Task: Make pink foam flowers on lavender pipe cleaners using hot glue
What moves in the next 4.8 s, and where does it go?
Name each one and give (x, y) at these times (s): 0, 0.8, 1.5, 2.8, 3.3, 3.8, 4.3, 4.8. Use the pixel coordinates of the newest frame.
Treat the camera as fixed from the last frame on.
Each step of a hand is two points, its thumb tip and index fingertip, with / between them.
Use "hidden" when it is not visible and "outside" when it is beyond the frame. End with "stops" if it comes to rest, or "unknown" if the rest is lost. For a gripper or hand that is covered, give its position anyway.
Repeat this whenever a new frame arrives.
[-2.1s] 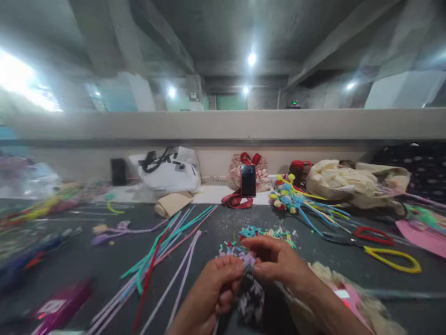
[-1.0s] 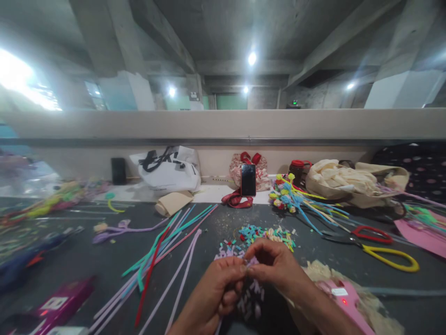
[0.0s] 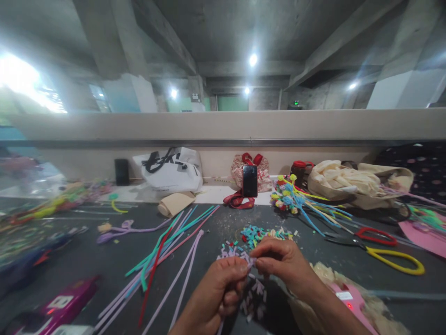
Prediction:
long lavender pipe cleaner with flower tip: (247, 264) (229, 288) (231, 288) (242, 264) (226, 277) (249, 277) (245, 289) (247, 288)
left hand: (248, 267)/(243, 278) (244, 256)/(243, 257) (245, 256)/(247, 256) (243, 256)/(244, 256) (232, 251)/(229, 242) (226, 246)/(236, 242) (241, 257)/(241, 268) (241, 257)/(244, 256)
right hand: (255, 263)/(252, 263) (259, 246)/(253, 249) (246, 254)/(245, 263) (245, 263)/(243, 282) (242, 263)/(242, 280) (240, 265)/(238, 281) (242, 271)/(234, 298) (241, 267)/(243, 282)

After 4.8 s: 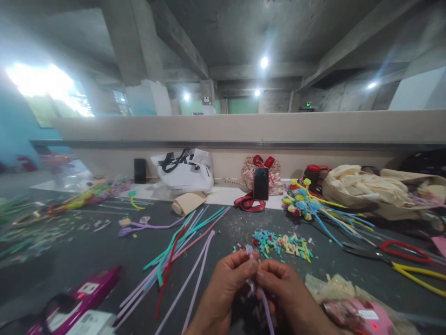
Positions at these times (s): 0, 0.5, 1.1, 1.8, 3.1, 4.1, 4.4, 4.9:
long lavender pipe cleaner with flower tip: (262, 293) (263, 293) (263, 297) (263, 291) (222, 296) (239, 309) (241, 313) (255, 306)
left hand: (255, 260)/(258, 260) (250, 262)/(257, 262) (252, 261)/(255, 265) (259, 264)/(260, 256) (218, 239)/(219, 239) (246, 253)/(248, 255) (251, 256)/(255, 256) (265, 268)/(267, 269)
right hand: (255, 270)/(257, 286) (253, 274)/(257, 288) (252, 275)/(258, 289) (256, 271)/(260, 286) (286, 260)/(301, 282) (270, 294)/(270, 305) (272, 281)/(271, 289) (390, 306)/(383, 304)

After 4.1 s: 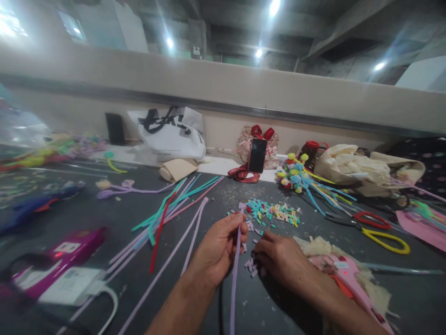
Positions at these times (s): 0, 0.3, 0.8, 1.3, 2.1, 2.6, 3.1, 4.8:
long lavender pipe cleaner with flower tip: (236, 265) (237, 268) (251, 262) (337, 294) (324, 300) (315, 304) (303, 290) (273, 258)
pink hot glue gun: (345, 273) (345, 273) (345, 273) (348, 272) (420, 233) outside (379, 265) hidden
left hand: (243, 218)/(245, 220) (249, 221)/(252, 221) (262, 231)/(263, 232) (329, 296)/(337, 310) (335, 317)/(352, 330) (333, 275)/(336, 282) (317, 250)/(312, 258) (268, 230)/(270, 234)
right hand: (261, 252)/(259, 260) (264, 242)/(261, 248) (363, 261)/(356, 259) (354, 296)/(361, 305) (407, 250)/(395, 248) (433, 262)/(418, 252) (364, 280)/(355, 266) unknown

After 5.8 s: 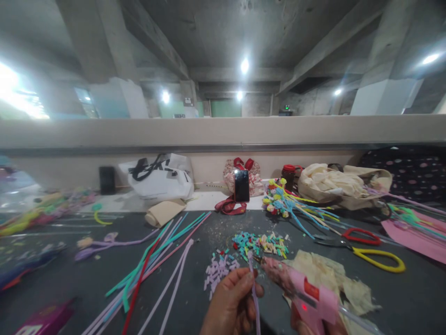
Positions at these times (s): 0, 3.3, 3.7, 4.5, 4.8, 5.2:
long lavender pipe cleaner with flower tip: (255, 296) (255, 309) (230, 317) (207, 328) (206, 329) (224, 321)
pink hot glue gun: (310, 294) (345, 297) stops
small lavender petal piece: hidden hidden hidden hidden (239, 297) (239, 278)
left hand: (252, 275)/(253, 280) (253, 273)/(254, 280) (232, 263)/(235, 265) (227, 266)/(227, 278) (228, 265)/(228, 276) (235, 271)/(236, 281)
right hand: (291, 281)/(269, 270) (352, 312)/(349, 313) unknown

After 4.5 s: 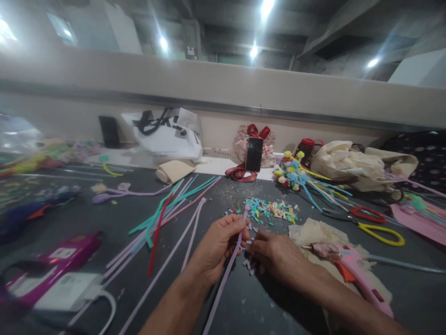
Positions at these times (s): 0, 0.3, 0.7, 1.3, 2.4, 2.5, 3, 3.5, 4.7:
long lavender pipe cleaner with flower tip: (229, 267) (228, 268) (244, 263) (250, 258) (250, 260) (249, 260) (252, 262) (253, 266) (251, 263)
small lavender petal piece: hidden (251, 248) (256, 233) (256, 229) (264, 225) (266, 227) (264, 240) (276, 236) (272, 235)
left hand: (248, 222)/(247, 232) (248, 221)/(247, 230) (255, 227)/(254, 235) (260, 229)/(256, 241) (260, 230)/(261, 245) (259, 232)/(261, 246) (262, 237)/(261, 251) (266, 251)/(267, 261) (265, 247)/(265, 258)
right hand: (257, 252)/(252, 257) (258, 248)/(257, 254) (259, 237)/(258, 238) (258, 232)/(260, 236) (268, 227)/(263, 230) (268, 230)/(264, 230) (270, 239)/(271, 245) (281, 232)/(284, 242) (280, 235)/(272, 240)

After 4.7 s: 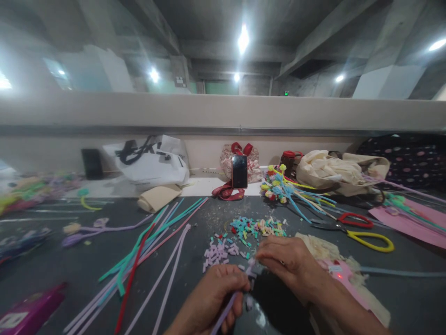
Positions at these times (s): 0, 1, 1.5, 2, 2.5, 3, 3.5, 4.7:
long lavender pipe cleaner with flower tip: (232, 301) (238, 296) (238, 296) (236, 294) (220, 291) (212, 299) (209, 317) (220, 325)
small lavender petal piece: (254, 262) (257, 271) (256, 271) (252, 264) (238, 245) (230, 238) (235, 242) hidden
right hand: (261, 261)/(255, 268) (257, 286)/(251, 270) (260, 281)/(254, 276) (263, 284)/(248, 250) (262, 250)/(258, 250) (262, 257)/(251, 252) (250, 282)/(246, 288) (248, 271)/(249, 280)

